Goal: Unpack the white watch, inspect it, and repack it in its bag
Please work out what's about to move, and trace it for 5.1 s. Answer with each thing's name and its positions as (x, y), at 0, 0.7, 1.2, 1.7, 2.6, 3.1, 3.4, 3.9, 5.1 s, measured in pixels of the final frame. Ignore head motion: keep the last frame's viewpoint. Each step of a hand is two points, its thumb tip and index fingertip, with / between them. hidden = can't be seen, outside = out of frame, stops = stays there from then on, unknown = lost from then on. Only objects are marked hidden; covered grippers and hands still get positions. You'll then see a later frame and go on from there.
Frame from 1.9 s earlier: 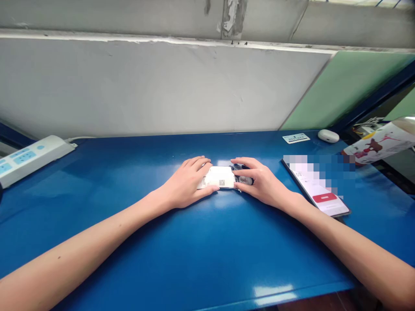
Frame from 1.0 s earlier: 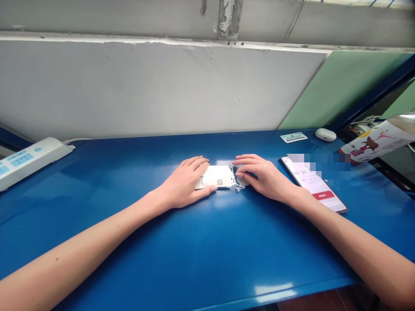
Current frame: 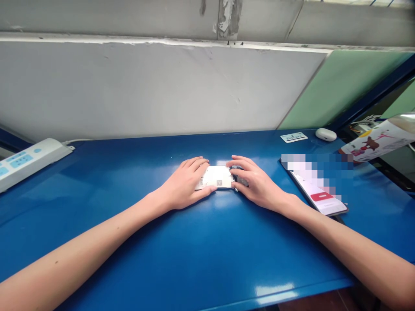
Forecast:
white wristwatch: hidden (237, 172) (238, 175) (238, 173) (252, 145) (246, 147) (225, 142) (217, 147) (219, 144)
left hand: (215, 188)/(212, 167) (216, 186)/(212, 168) (215, 187)/(213, 168) (215, 188)/(212, 167) (211, 174)/(204, 147) (226, 174)/(231, 184) (238, 172)/(245, 183) (230, 172)/(239, 179) (226, 169)/(233, 175)
right hand: (232, 182)/(226, 180) (243, 176)/(237, 174) (236, 184)/(230, 172) (237, 181)/(231, 171) (259, 151)/(252, 141) (220, 155)/(233, 162) (220, 127)/(203, 147) (218, 131)/(195, 144) (217, 131)/(206, 142)

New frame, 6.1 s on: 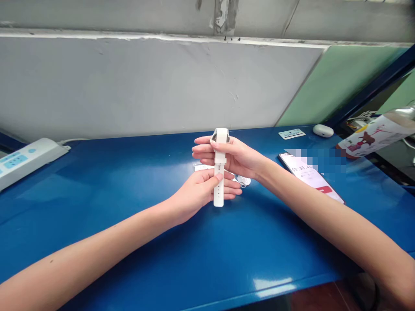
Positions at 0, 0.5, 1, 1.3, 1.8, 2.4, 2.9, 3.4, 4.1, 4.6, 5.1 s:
white wristwatch: (220, 140) (226, 138) (216, 145) (215, 150) (220, 153) (220, 151) (220, 151) (216, 136) (236, 164) (248, 158) (235, 171)
left hand: (232, 172)/(238, 181) (239, 176)/(240, 175) (228, 165)/(230, 157) (227, 163)/(232, 166) (235, 169)/(235, 179) (233, 165)/(237, 178) (231, 166)/(233, 174) (223, 154)/(226, 158) (221, 181)/(225, 160) (219, 183)/(223, 164) (220, 183)/(221, 167)
right hand: (210, 142)/(197, 141) (225, 124)/(212, 126) (212, 140)/(213, 140) (209, 138)/(202, 145) (217, 125)/(202, 141) (213, 136)/(201, 135) (215, 133)/(202, 134) (229, 115)/(222, 122) (238, 165)/(234, 160) (250, 154)/(249, 156) (236, 167)/(239, 165)

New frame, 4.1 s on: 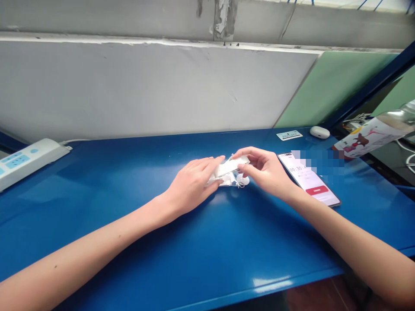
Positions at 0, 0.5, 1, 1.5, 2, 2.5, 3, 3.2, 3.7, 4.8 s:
white wristwatch: (235, 164) (246, 158) (234, 170) hidden hidden hidden hidden hidden hidden hidden
left hand: (220, 180)/(224, 160) (218, 182)/(222, 165) (219, 182)/(220, 167) (219, 183)/(220, 167) (220, 186)/(220, 164) stops
right hand: (236, 165)/(232, 160) (248, 155)/(247, 157) (235, 167)/(237, 166) (236, 173)/(226, 165) (239, 160)/(231, 159) (235, 171)/(228, 172) (232, 177)/(221, 172) (232, 177)/(219, 172) (228, 185)/(216, 172) (238, 170)/(227, 165)

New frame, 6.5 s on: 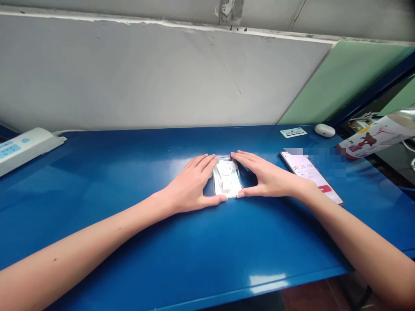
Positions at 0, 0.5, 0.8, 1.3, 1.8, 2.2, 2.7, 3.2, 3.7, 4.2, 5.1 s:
clear plastic bag with white label: (227, 178) (226, 176) (226, 176) (226, 176) (226, 176) (226, 176) (226, 176) (226, 170) (221, 170) stops
left hand: (226, 200)/(221, 160) (225, 198)/(220, 161) (225, 198)/(219, 160) (224, 196)/(216, 160) (224, 195)/(215, 159) (225, 195)/(215, 159) (224, 194)/(215, 158) (217, 178)/(215, 158) (205, 165)/(206, 155) (216, 183)/(210, 157) (216, 187)/(210, 159)
right hand: (238, 197)/(228, 156) (237, 197)/(229, 154) (237, 197)/(228, 156) (235, 193)/(230, 155) (236, 194)/(230, 155) (235, 194)/(229, 154) (236, 192)/(231, 149) (242, 165)/(235, 153) (238, 176)/(232, 160) (236, 181)/(232, 153) (241, 184)/(234, 153)

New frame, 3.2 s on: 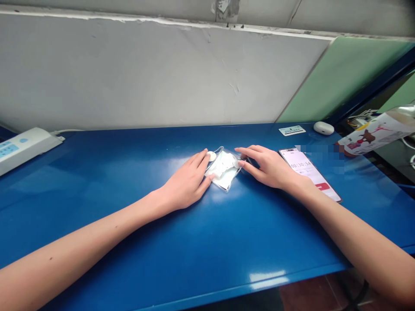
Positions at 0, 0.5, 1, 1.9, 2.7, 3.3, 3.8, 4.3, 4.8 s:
left hand: (215, 176)/(213, 157) (203, 163)/(204, 153) (215, 182)/(208, 156) (214, 186)/(209, 158) (213, 179)/(210, 153) (212, 185)/(213, 159) stops
right hand: (240, 163)/(233, 151) (236, 174)/(230, 158) (234, 179)/(230, 152) (239, 182)/(233, 152) (245, 161)/(236, 157) (233, 177)/(228, 155) (233, 184)/(229, 156) (231, 182)/(226, 156) (234, 168)/(222, 159)

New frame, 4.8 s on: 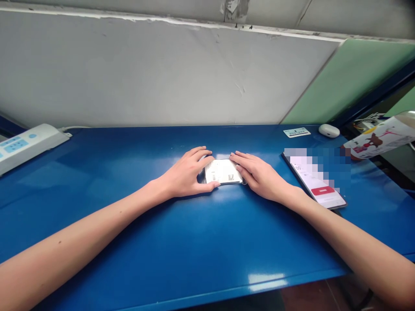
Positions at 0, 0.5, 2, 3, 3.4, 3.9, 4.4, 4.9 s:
white wristwatch: hidden hidden hidden (237, 166) (239, 163) (244, 167) (243, 164) (260, 136)
right hand: (238, 169)/(227, 160) (243, 165)/(228, 158) (235, 178)/(230, 170) (242, 170)/(236, 166) (247, 167)/(242, 160) (240, 174)/(234, 165) (239, 170)/(233, 163) (264, 142)/(257, 137)

